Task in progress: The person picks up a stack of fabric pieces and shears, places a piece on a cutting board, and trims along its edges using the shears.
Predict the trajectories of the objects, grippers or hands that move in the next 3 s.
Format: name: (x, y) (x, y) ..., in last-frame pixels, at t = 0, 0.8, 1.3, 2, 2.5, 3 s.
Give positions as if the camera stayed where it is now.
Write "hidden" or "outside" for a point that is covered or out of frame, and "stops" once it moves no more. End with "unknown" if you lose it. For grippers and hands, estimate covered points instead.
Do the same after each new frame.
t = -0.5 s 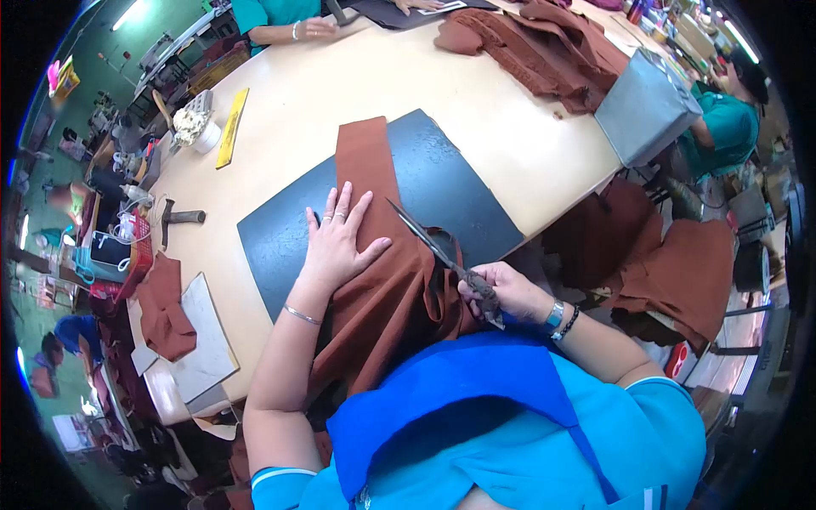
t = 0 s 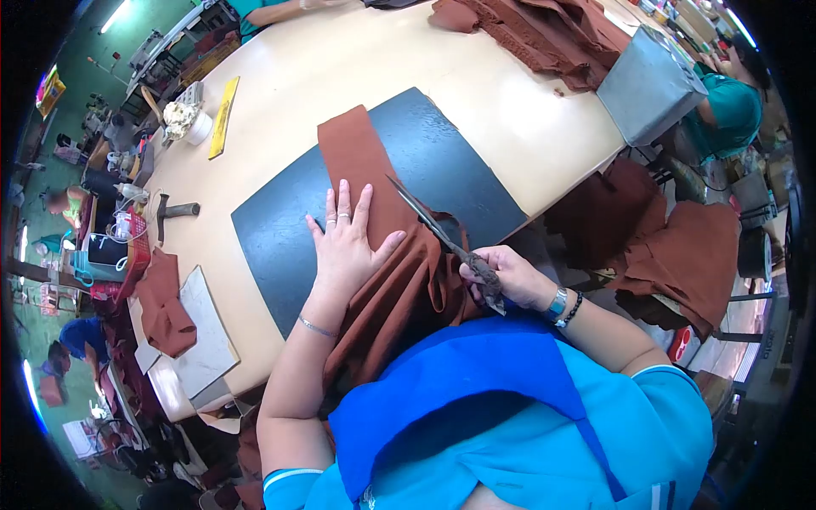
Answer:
long rust-brown fabric piece: (393, 249) (404, 249) (403, 242) hidden hidden (420, 253)

